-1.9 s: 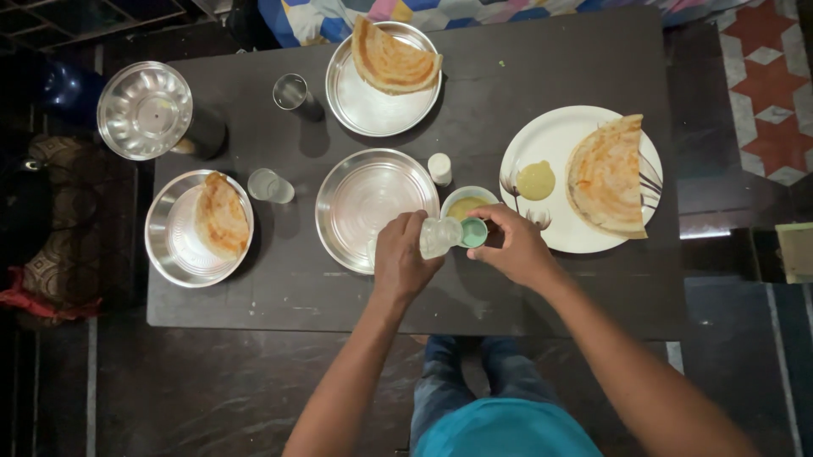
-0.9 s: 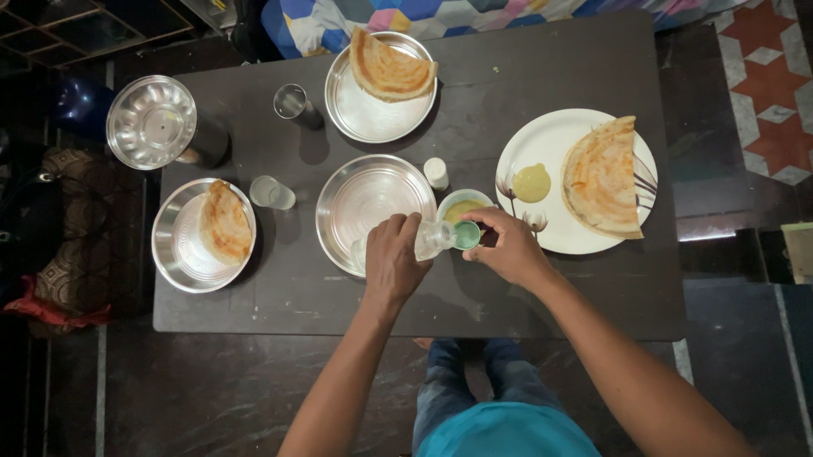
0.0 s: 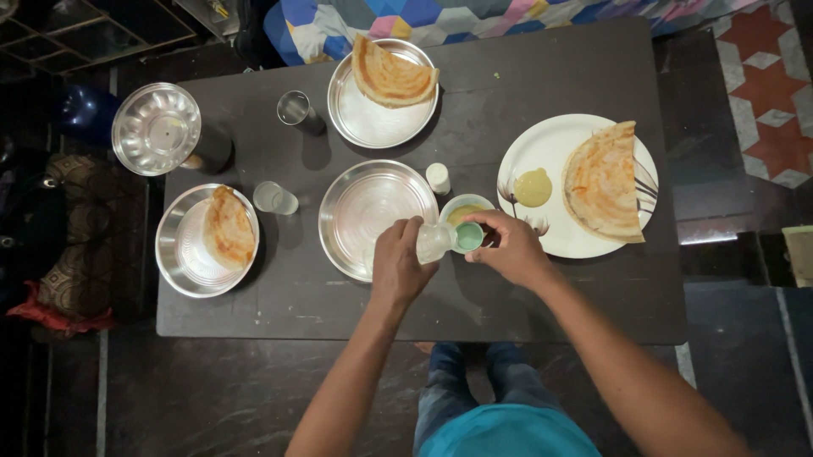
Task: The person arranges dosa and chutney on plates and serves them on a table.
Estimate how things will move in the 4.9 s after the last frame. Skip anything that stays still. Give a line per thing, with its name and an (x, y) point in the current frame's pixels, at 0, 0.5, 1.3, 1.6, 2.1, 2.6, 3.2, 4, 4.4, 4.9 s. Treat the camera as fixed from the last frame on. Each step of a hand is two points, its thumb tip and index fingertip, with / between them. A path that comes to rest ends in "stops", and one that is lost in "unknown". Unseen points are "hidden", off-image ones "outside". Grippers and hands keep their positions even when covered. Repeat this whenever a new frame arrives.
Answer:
mint green bottle cap: (469, 236) (481, 220) (473, 221) (471, 229) (471, 231) (468, 232) (469, 219) (458, 213) (452, 210) (424, 229)
left hand: (432, 264)/(422, 221) (446, 249)/(422, 217) (438, 253)/(416, 218) (440, 260)/(425, 216) (432, 254)/(427, 213) (429, 249)/(424, 214) (438, 252)/(421, 213) (444, 248)/(419, 213) (446, 248)/(417, 211) (450, 246)/(421, 208)
right hand: (469, 259)/(465, 220) (487, 234)/(478, 203) (477, 238)/(476, 202) (472, 248)/(470, 211) (471, 252)/(469, 214) (470, 252)/(468, 214) (471, 240)/(469, 204) (473, 229)/(454, 218) (459, 232)/(441, 194) (443, 242)/(409, 220)

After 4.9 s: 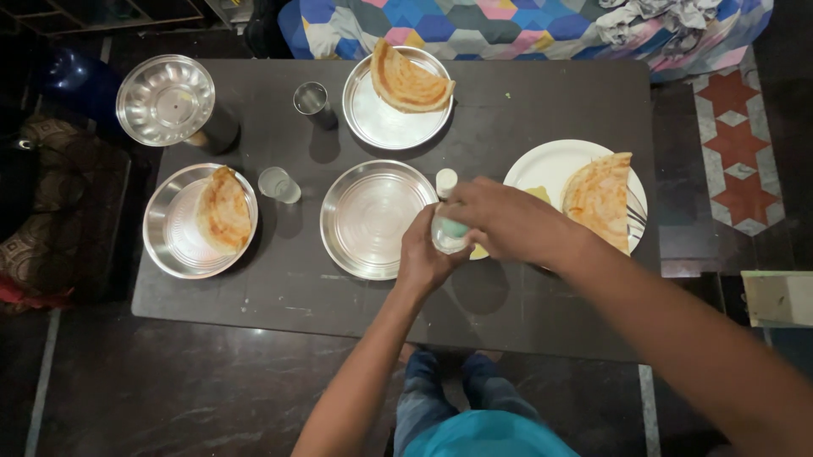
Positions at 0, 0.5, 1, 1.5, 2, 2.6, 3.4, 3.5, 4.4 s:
clear plastic water bottle: (447, 236) (445, 238) (448, 236) (448, 240) (450, 245) (449, 240) (455, 240) (454, 239) (473, 238)
left hand: (472, 247)/(448, 208) (471, 247)/(448, 210) (471, 248)/(449, 210) (476, 246)/(452, 204) (476, 265)/(458, 214) (474, 258)/(454, 212) (480, 254)/(459, 207) (482, 253)/(463, 204) (504, 254)/(493, 209)
right hand: (472, 240)/(441, 216) (463, 246)/(436, 223) (457, 244)/(467, 210) (466, 253)/(438, 214) (478, 247)/(448, 250) (459, 251)/(447, 211) (465, 264)/(450, 192) (469, 252)/(448, 207) (467, 227)/(474, 212)

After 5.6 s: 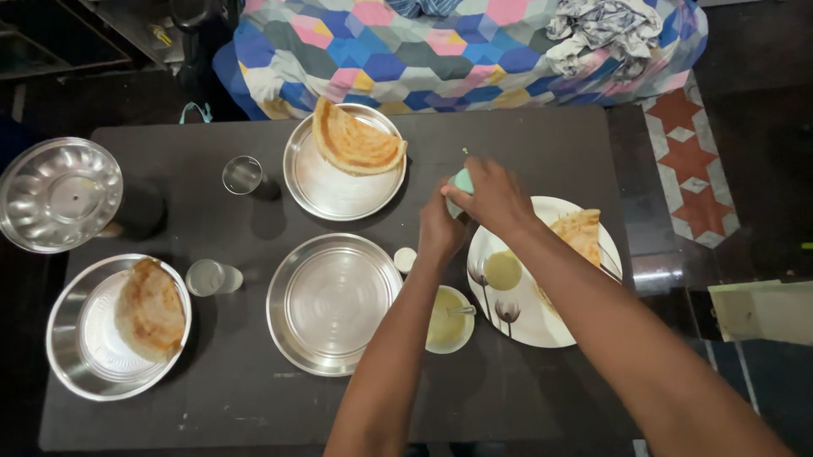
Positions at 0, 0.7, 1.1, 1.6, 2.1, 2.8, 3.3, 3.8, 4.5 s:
clear plastic water bottle: (457, 203) (443, 191) stops
mint green bottle cap: (465, 180) (446, 171) stops
white chutney cup: (443, 319) (436, 300) (432, 300) (427, 298) (423, 298) (424, 298) (422, 297) (417, 299) (424, 305)
small metal spoon: (461, 310) hidden hidden (433, 286) (424, 289) (435, 298) (430, 287) (425, 284) (424, 297)
left hand: (475, 208)/(453, 176) (438, 312)/(409, 268) (458, 340)/(407, 271) (455, 327)/(403, 272) (451, 329)/(399, 272) (446, 324)/(400, 272) (451, 328)/(398, 272) (451, 330)/(397, 275) (450, 329)/(394, 279)
right hand: (445, 193)/(469, 164) (449, 299)/(458, 280) (446, 295)/(447, 292) (441, 291)/(445, 288) (433, 287)/(434, 287) (449, 314)/(447, 305) (444, 309)/(442, 297) (437, 294)/(430, 289) (439, 294)/(438, 287)

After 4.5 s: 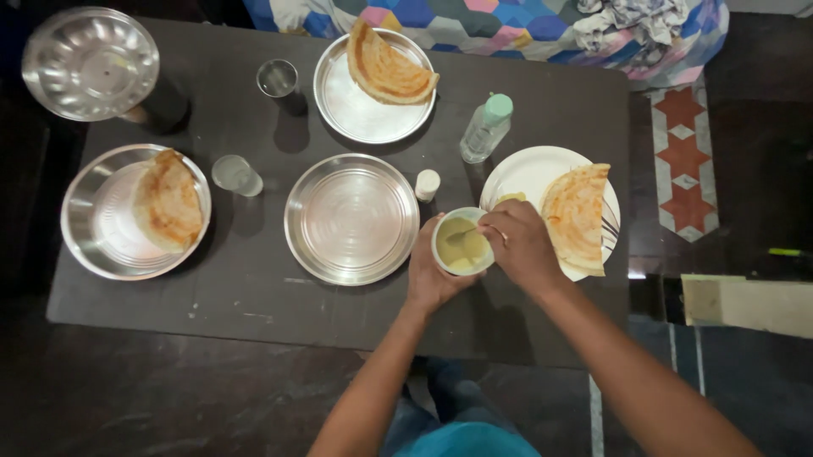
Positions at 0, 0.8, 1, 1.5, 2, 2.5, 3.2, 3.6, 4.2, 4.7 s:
white chutney cup: (462, 242) (472, 273) (474, 280) (478, 283) (477, 276) (484, 261) (482, 249) (477, 254) (489, 258) (497, 255)
small metal spoon: (462, 235) (475, 289) (488, 267) (484, 267) (474, 279) (480, 281) (481, 254) (475, 255) (494, 272) (506, 247)
left hand: (483, 269)/(436, 215) (510, 312)/(441, 231) (509, 318)/(443, 241) (506, 319)/(451, 244) (511, 312)/(452, 235) (515, 302)/(456, 221) (515, 288)/(457, 214) (511, 290)/(454, 220) (511, 294)/(460, 219) (523, 298)/(471, 220)
right hand: (481, 231)/(481, 224) (491, 291)/(492, 289) (516, 268)/(508, 268) (502, 272)/(501, 266) (493, 278)/(483, 269) (494, 276)/(495, 272) (492, 253)/(489, 245) (493, 252)/(485, 245) (513, 271)/(510, 263) (517, 249)/(526, 251)

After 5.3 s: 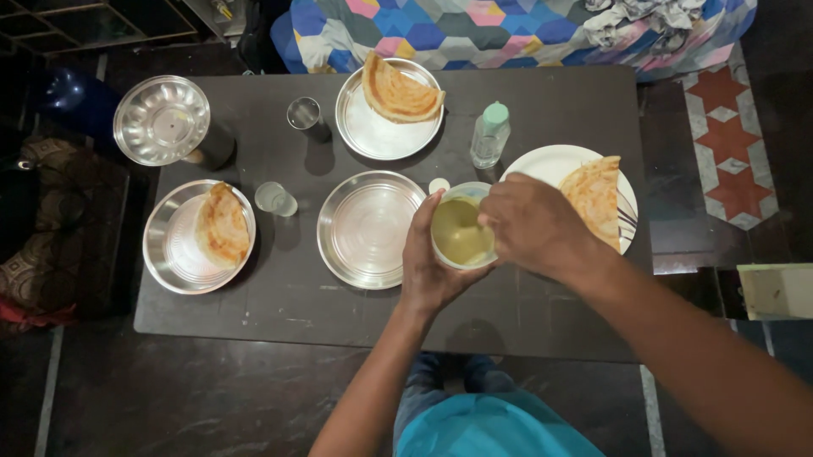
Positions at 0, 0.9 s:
right hand: (489, 220)/(487, 219) (473, 220)/(472, 219)

